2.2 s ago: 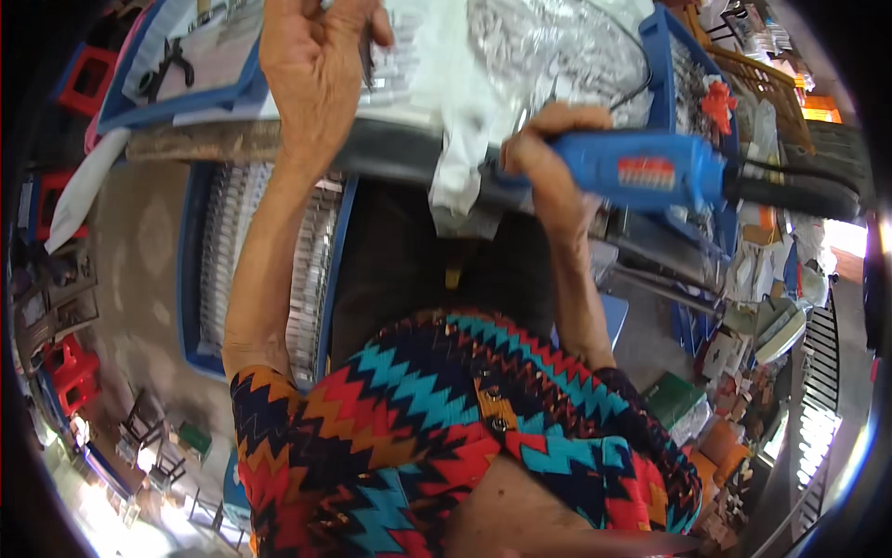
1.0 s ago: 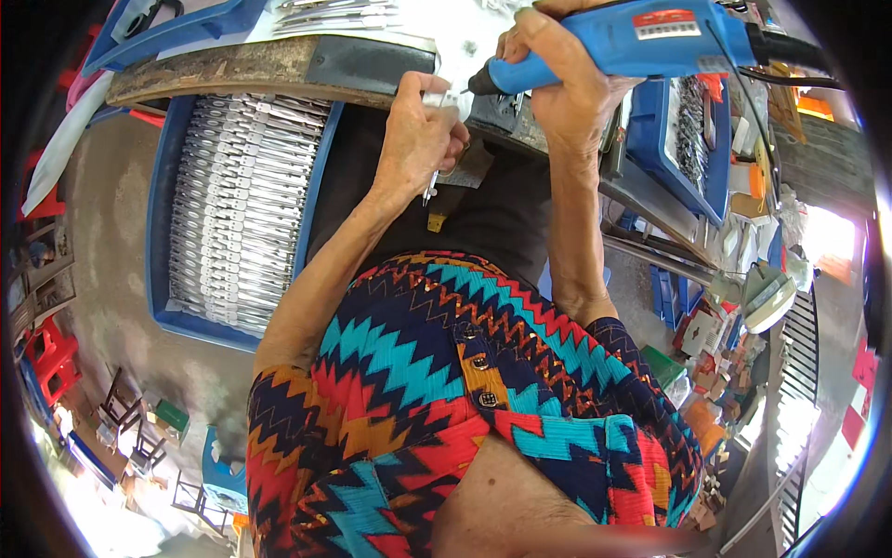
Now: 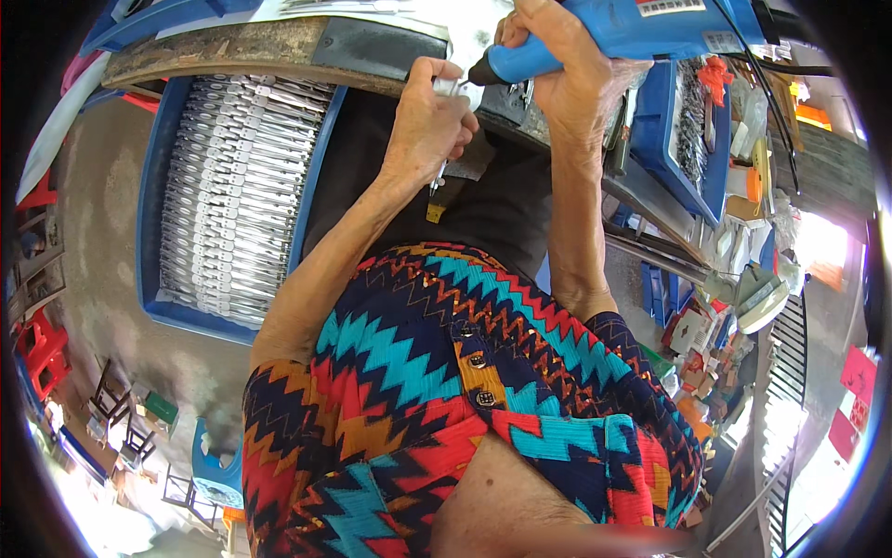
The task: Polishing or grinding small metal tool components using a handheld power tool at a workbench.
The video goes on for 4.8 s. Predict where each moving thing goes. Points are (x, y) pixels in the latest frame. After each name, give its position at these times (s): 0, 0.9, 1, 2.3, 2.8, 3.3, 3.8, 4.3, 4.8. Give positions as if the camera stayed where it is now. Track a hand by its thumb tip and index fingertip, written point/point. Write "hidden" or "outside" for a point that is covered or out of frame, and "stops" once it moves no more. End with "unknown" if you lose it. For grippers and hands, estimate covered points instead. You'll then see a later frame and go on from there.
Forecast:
blue rotary grinder: (648, 24) (649, 19) (654, 23) (666, 42) (635, 27) (630, 41) (635, 64) (629, 82) (638, 100)
metal tool with white head: (446, 117) (450, 114) (450, 114) (446, 118) (450, 119) (446, 122) outside hidden hidden
left hand: (470, 102)/(457, 76) (469, 103)/(459, 74) (470, 102)/(459, 73) (471, 104)/(458, 73) (469, 103)/(458, 75) (469, 109)/(459, 77) outside outside outside
right hand: outside outside outside (545, 3)/(553, 2) (513, 11)/(535, 7) (530, 24)/(546, 14) (521, 36)/(554, 22) (515, 52)/(553, 35) (532, 67)/(560, 39)

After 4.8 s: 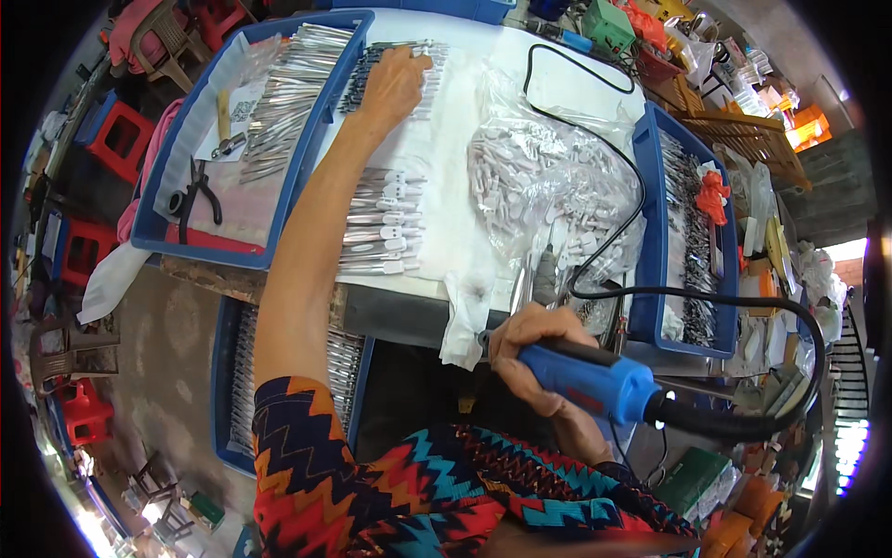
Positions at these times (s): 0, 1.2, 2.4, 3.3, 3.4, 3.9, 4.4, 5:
blue rotary grinder: (585, 378) (613, 324) (599, 337) (555, 297) (557, 301) (581, 325) (591, 329) (586, 346)
metal tool with white head: hidden (426, 324) (455, 357) stops
left hand: (416, 76)/(425, 67) (433, 317)/(426, 306) (471, 340)/(463, 321) stops
right hand: (498, 368)/(520, 338) (522, 316)/(540, 296) (498, 334)/(518, 311) (464, 306)/(476, 309) (461, 307)/(475, 304) (480, 329)/(503, 300) (492, 329)/(507, 308) (484, 335)/(496, 321)

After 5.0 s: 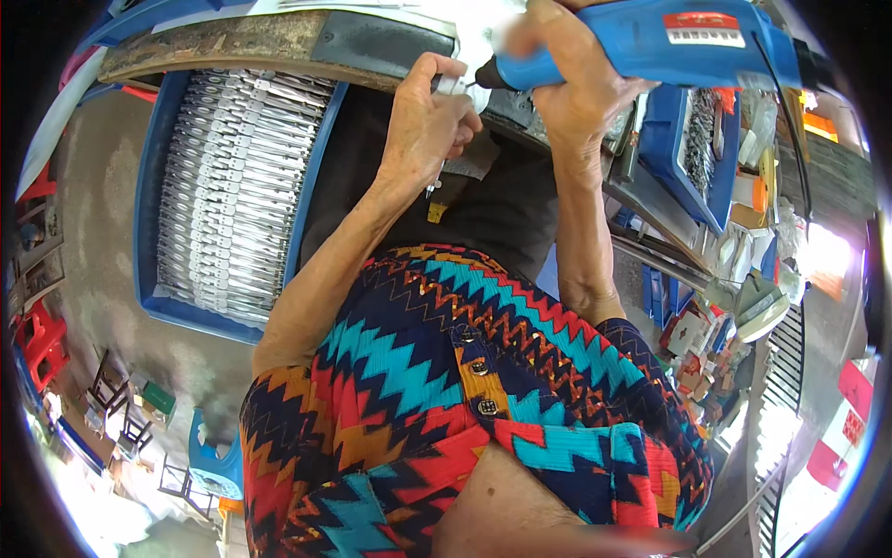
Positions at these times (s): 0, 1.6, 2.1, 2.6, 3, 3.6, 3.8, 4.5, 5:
blue rotary grinder: (676, 43) (654, 67) (638, 67) (654, 103) (669, 100) (667, 78) (677, 57) (686, 55) (680, 46)
metal tool with white head: (446, 119) outside hidden hidden hidden hidden hidden hidden hidden
metal tool with white head: hidden hidden hidden hidden hidden outside (423, 68) (449, 121) (447, 122)
left hand: (469, 104)/(463, 75) outside outside outside outside outside (453, 34)/(452, 19) (477, 102)/(461, 80) (472, 106)/(465, 84)
right hand: (544, 4)/(557, 2) (556, 32)/(577, 24) (532, 42)/(567, 26) (544, 68)/(571, 36) (545, 55)/(583, 35) (546, 38)/(576, 30) (570, 18)/(585, 15) (562, 13)/(587, 8) (558, 6)/(580, 2)

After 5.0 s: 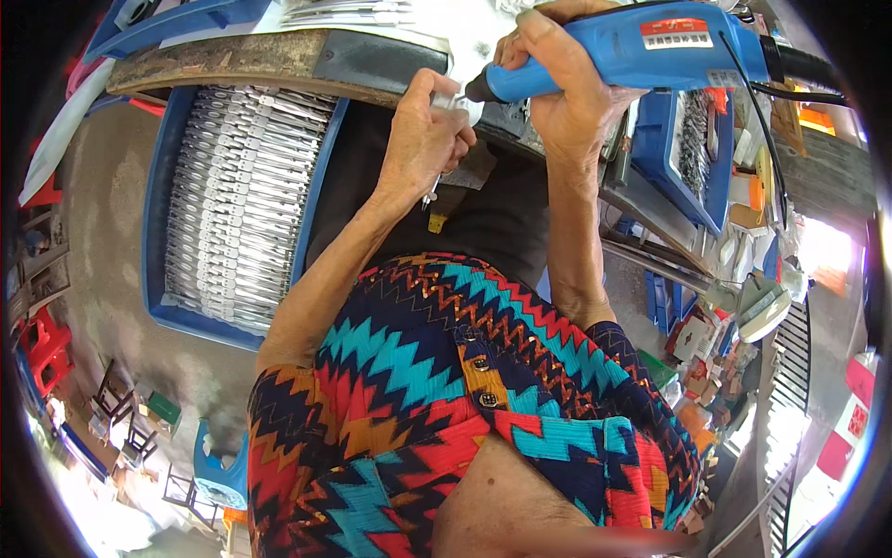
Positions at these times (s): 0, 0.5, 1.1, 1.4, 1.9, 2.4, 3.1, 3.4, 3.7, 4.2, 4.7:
blue rotary grinder: (655, 47) (640, 39) (634, 27) (652, 42) (651, 46) (628, 30) (642, 67) (628, 82) (624, 99) (629, 121) (642, 116)
metal tool with white head: (442, 135) (440, 135) (443, 133) (442, 131) (442, 135) (440, 132) (420, 110) outside hidden hidden hidden
left hand: (465, 118)/(457, 98) (466, 115)/(458, 100) (464, 117)/(459, 95) (467, 116)/(458, 93) (467, 116)/(458, 95) (466, 116)/(456, 94) (446, 79)/(438, 60) outside outside outside outside
right hand: (536, 19)/(558, 13) (494, 27)/(520, 23) (512, 8)/outside (534, 18)/(565, 2) (535, 19)/(565, 6) (506, 17)/(534, 14) (530, 40)/(559, 29) (517, 56)/(548, 43) (509, 73)/(548, 51) (522, 88)/(556, 61) (527, 82)/(559, 55)

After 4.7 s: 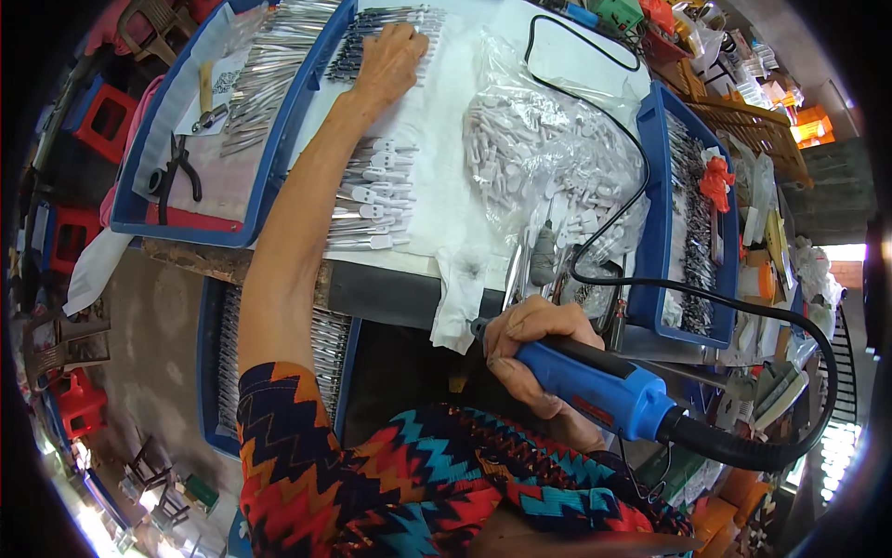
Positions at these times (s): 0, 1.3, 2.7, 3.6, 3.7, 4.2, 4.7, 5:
blue rotary grinder: (592, 382) (617, 365) (571, 300) (602, 337) (602, 338) (598, 320) (581, 315) (602, 331)
metal tool with white head: (393, 38) (452, 350) (453, 343) (452, 344) (452, 344) (451, 347) (451, 345) (446, 360)
left hand: (414, 57)/(422, 51) (471, 333)/(458, 301) (472, 322)/(461, 311) (469, 323)/(459, 305) unknown
right hand: (496, 360)/(521, 337) (515, 351)/(531, 333) (464, 309)/(483, 305) (500, 332)/(520, 310) (499, 332)/(519, 310) (483, 316)/(501, 306) (475, 329)/(497, 314) (498, 333)/(524, 305)

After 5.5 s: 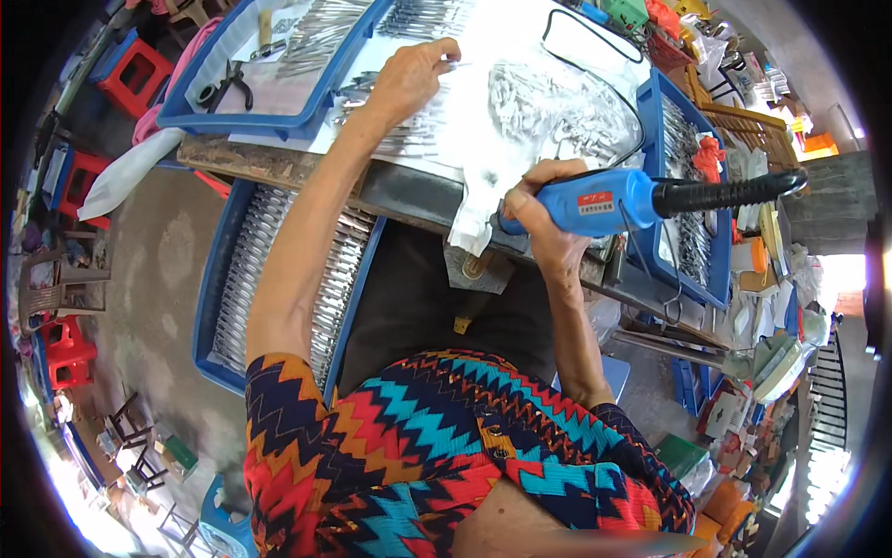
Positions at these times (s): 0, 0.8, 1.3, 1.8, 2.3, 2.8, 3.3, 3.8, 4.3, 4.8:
blue rotary grinder: (592, 202) (602, 235) (606, 228) (606, 193) (628, 178) (612, 177) (606, 171) (578, 151) (600, 161) (603, 169)
metal tool with white head: hidden hidden (420, 12) (408, 83) (460, 257) stops
left hand: (447, 66)/(452, 60) (437, 41)/(450, 35) (435, 25)/(444, 20) (420, 52)/(415, 40) (475, 234)/(471, 209) stops
right hand: (506, 197)/(531, 177) (514, 220)/(539, 191) (517, 212)/(542, 184) (525, 186)/(549, 169) (538, 171)/(552, 155) (522, 171)/(543, 154) (515, 168)/(536, 150) (487, 162)/(506, 155) (508, 164)/(525, 151) (517, 165)/(532, 157)

